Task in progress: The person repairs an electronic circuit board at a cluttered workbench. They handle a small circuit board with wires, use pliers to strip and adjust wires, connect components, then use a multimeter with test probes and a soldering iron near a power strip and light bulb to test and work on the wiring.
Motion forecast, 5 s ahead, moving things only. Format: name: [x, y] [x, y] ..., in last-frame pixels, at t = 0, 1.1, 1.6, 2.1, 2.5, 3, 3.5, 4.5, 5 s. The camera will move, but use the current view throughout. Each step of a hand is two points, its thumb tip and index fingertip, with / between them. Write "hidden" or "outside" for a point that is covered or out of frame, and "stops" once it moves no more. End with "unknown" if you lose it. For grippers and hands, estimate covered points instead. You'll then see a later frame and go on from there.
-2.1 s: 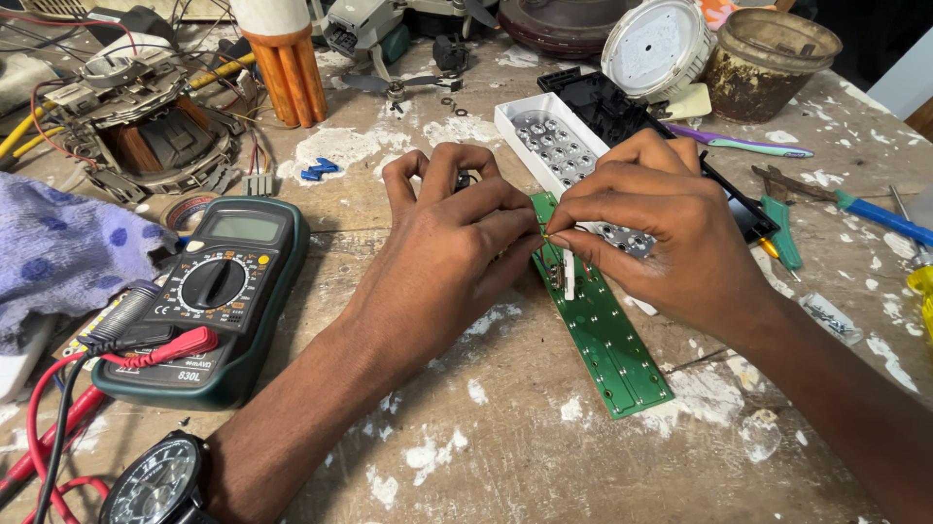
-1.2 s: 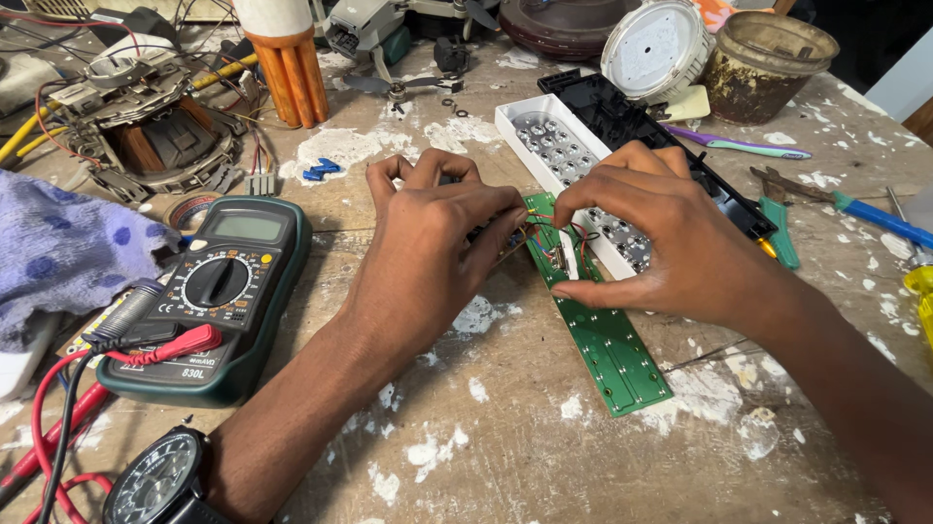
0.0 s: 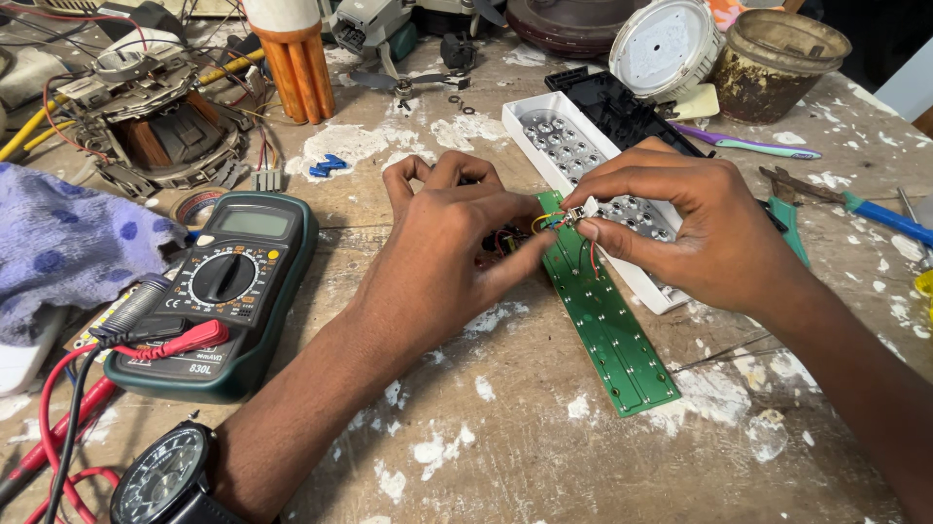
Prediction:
left hand: [546, 252]/[534, 220] [527, 255]/[521, 226] [532, 262]/[515, 235] [534, 260]/[516, 230] [539, 262]/[523, 238] [543, 254]/[522, 230] [549, 256]/[543, 208] [538, 242]/[541, 224] [532, 238]/[534, 224]
right hand: [590, 239]/[572, 207] [595, 218]/[593, 162] [598, 227]/[577, 192] [596, 224]/[578, 178] [598, 231]/[574, 196] [598, 230]/[574, 174] [593, 227]/[574, 180] [562, 243]/[572, 178] [568, 237]/[574, 188]

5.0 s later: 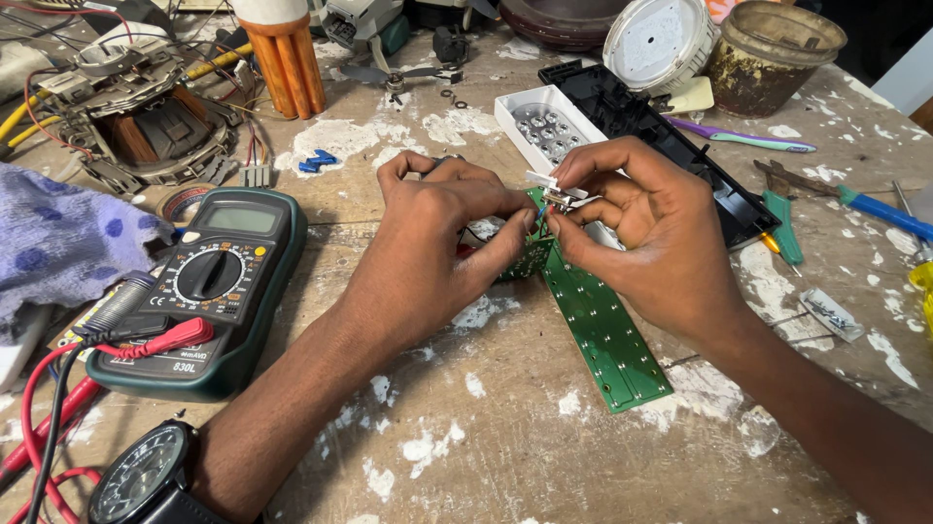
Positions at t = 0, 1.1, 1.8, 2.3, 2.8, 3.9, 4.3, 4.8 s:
white switch wired to a small circuit board: [557, 195] [571, 202] [550, 197] [538, 199] stops
left hand: [520, 232]/[522, 218] [545, 240]/[547, 201] [530, 240]/[526, 214] [522, 236]/[508, 221] [526, 233]/[518, 214] [516, 226]/[506, 219] [519, 230]/[514, 217] [516, 232]/[511, 224]
right hand: [557, 231]/[562, 182] [563, 232]/[565, 180] [556, 237]/[552, 179] [566, 221]/[553, 180] [570, 214]/[563, 183] [566, 223]/[563, 197] stops

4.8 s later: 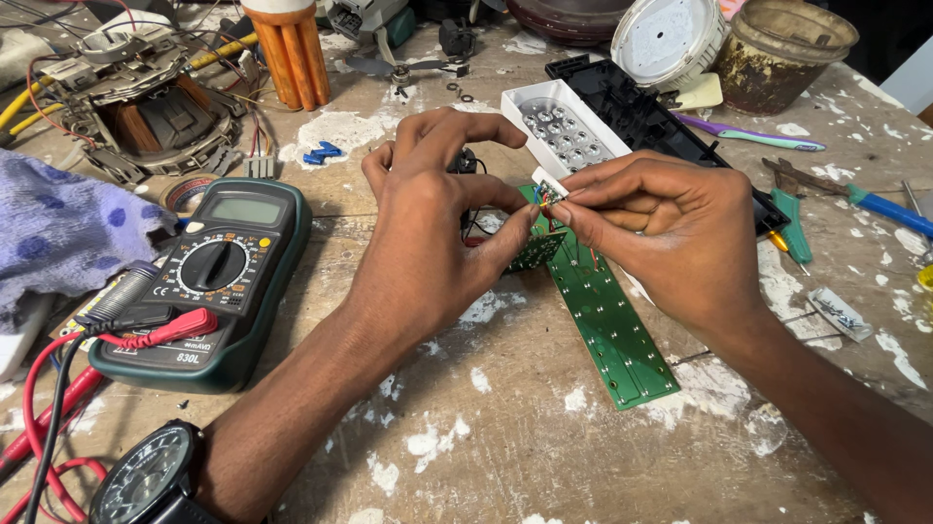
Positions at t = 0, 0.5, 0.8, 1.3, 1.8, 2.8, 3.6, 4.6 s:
white switch wired to a small circuit board: [548, 189] [548, 188] [547, 190] [546, 191] [536, 195] [544, 189] [572, 304] [572, 304]
left hand: [526, 226]/[521, 217] [533, 225]/[527, 207] [530, 227]/[524, 211] [529, 229]/[521, 218] [527, 236]/[524, 221] [552, 234]/[517, 222] [534, 207]/[523, 197] outside
right hand: [574, 213]/[574, 194] [576, 213]/[575, 198] [574, 214]/[573, 199] [573, 215]/[571, 200] [568, 216]/[562, 202] [587, 201]/[575, 176] [597, 187]/[586, 169] [113, 461]/[41, 417]

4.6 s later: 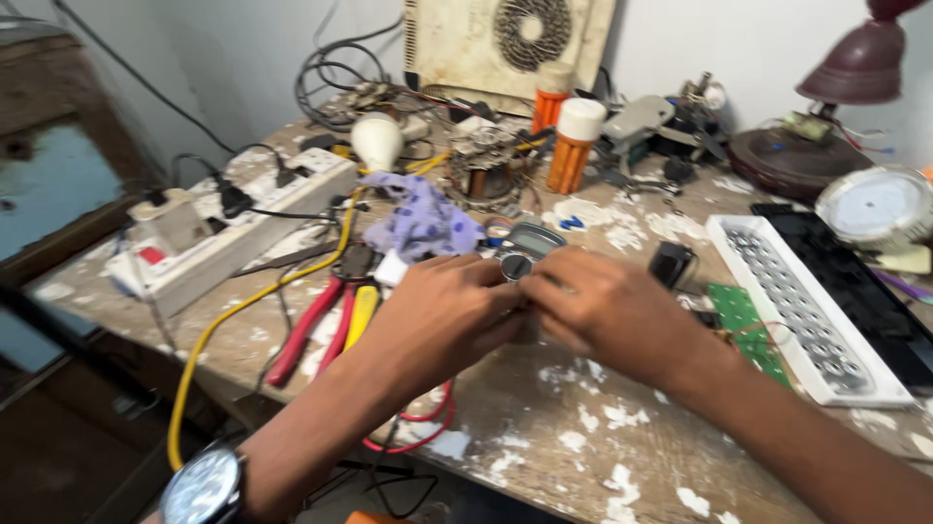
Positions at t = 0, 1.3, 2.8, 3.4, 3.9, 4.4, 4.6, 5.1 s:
red-handled pliers: [329, 309] [280, 276] [154, 310] [217, 360] [243, 330] [195, 296] stops
yellow soldering iron with cord: [363, 310] [326, 314] [264, 366] [314, 382] [363, 309] [329, 321] [286, 294] [208, 317]
left hand: [514, 330]/[507, 314] [287, 347]/[268, 339] [172, 283]/[202, 314] [251, 391]/[229, 407] [331, 373]/[315, 359] [312, 353]/[316, 343] [264, 333]/[322, 337] [254, 331]/[277, 330]
right hand: [545, 320]/[536, 293] [364, 327]/[354, 330] [309, 427]/[251, 415] [341, 401]/[303, 389] [390, 343]/[356, 334] [353, 362]/[303, 334] [310, 372]/[254, 321] [307, 369]/[239, 332]

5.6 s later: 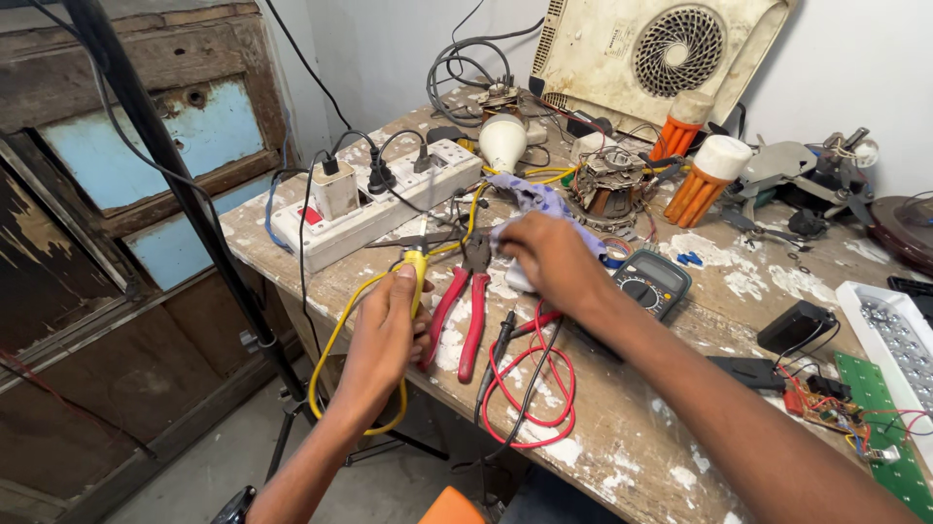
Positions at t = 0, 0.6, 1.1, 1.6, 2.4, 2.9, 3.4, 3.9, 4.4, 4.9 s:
yellow soldering iron with cord: [414, 271] [421, 265] [424, 263] [417, 252] [436, 183] [475, 187] [466, 214] [474, 226] [486, 250] [492, 250]
black power cord with plug: [423, 162] [529, 166] [479, 225] [480, 231] [456, 226] [425, 156] [430, 150] [431, 150] [426, 138] [415, 149]
left hand: [404, 270]/[427, 297] [440, 277]/[423, 287] [431, 279]/[418, 266] [421, 268]/[403, 251] [434, 207]/[419, 188] [475, 208]/[457, 190] [473, 233]/[450, 223] [488, 241]/[464, 233] [485, 274]/[469, 255] [479, 271]/[472, 256]
right hand: [505, 250]/[499, 238] [584, 141]/[584, 145] [531, 235]/[519, 230] [523, 237]/[522, 231] [487, 251]/[477, 240] [445, 266]/[441, 256] [453, 309]/[443, 264] [515, 261]/[503, 240] [501, 179]/[493, 164] [420, 153]/[424, 134]

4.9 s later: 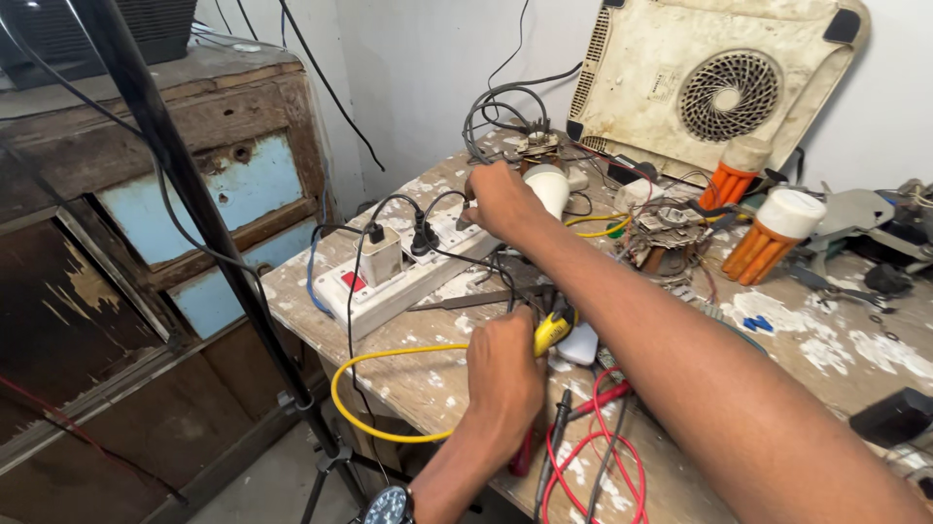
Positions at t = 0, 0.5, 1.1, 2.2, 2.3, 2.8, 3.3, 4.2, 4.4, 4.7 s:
yellow soldering iron with cord: [551, 330] [551, 328] [551, 330] [538, 323] [534, 314] [513, 284] [480, 281] [509, 288] [512, 289] [500, 284]
black power cord with plug: [465, 217] [467, 214] [457, 194] [801, 15] [836, 121] [793, 149] [850, 225] stops
left hand: [536, 353]/[529, 337] [534, 351]/[527, 336] [533, 352]/[528, 339] [551, 349]/[528, 329] [548, 342]/[523, 326] [541, 303]/[516, 303] [512, 286]/[509, 306] [533, 319]/[522, 317] [541, 322]/[523, 324] [537, 312]/[524, 309]
right hand: [468, 219]/[472, 198] [469, 193]/[469, 187] [459, 177]/[460, 178] outside/[875, 18] outside/[887, 20] [784, 171]/[799, 178] [569, 299]/[586, 292] [634, 272]/[636, 282] [655, 267]/[661, 279] [686, 234]/[672, 235]

